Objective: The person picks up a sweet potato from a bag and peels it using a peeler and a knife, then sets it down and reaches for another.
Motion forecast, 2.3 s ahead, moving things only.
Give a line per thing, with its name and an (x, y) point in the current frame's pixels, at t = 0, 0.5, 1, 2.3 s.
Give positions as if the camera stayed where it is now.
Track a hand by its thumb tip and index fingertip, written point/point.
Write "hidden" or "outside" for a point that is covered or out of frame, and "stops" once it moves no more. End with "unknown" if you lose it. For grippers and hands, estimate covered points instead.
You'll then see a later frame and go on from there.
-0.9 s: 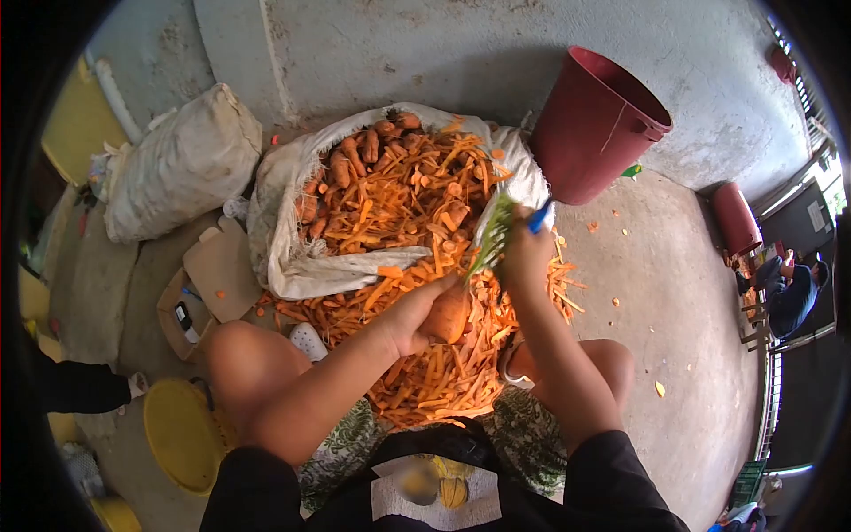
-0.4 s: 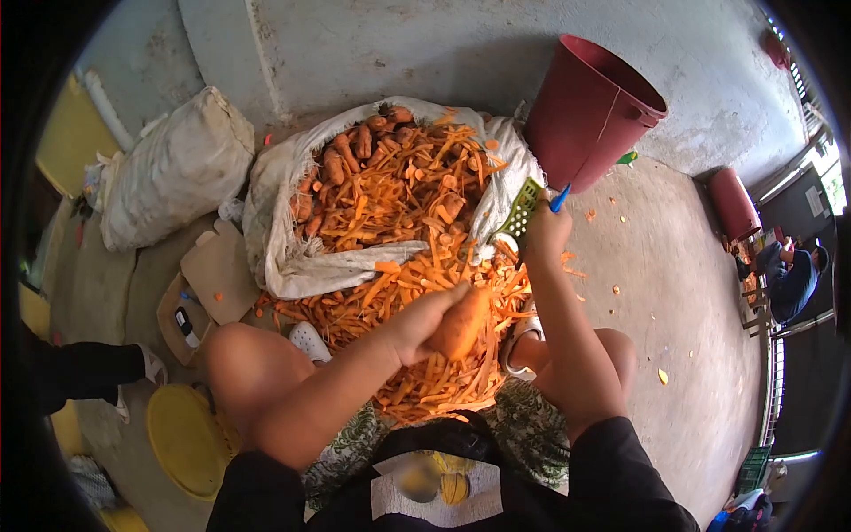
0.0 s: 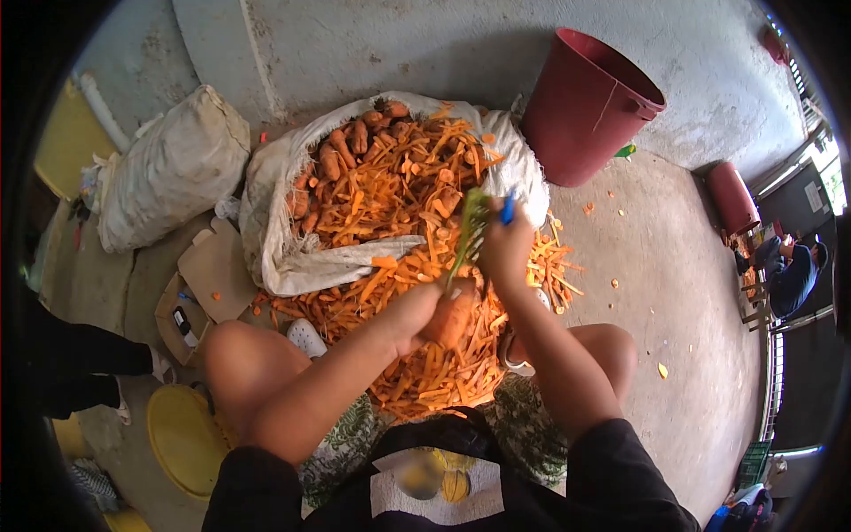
orange sweet potato: (452, 315) (440, 291) (467, 334) (442, 295)
green plastic grater-peeler: (471, 231) (473, 230) (502, 217) (521, 205)
blue-handled knife: (508, 207) (520, 196) (537, 192) (560, 187)
left hand: (455, 278)/(474, 296) (430, 253)/(454, 262) (467, 287)/(484, 309) (446, 269)/(457, 279)
right hand: (499, 202)/(494, 214) (494, 195)/(486, 211) (522, 190)/(517, 204) (538, 183)/(530, 196)

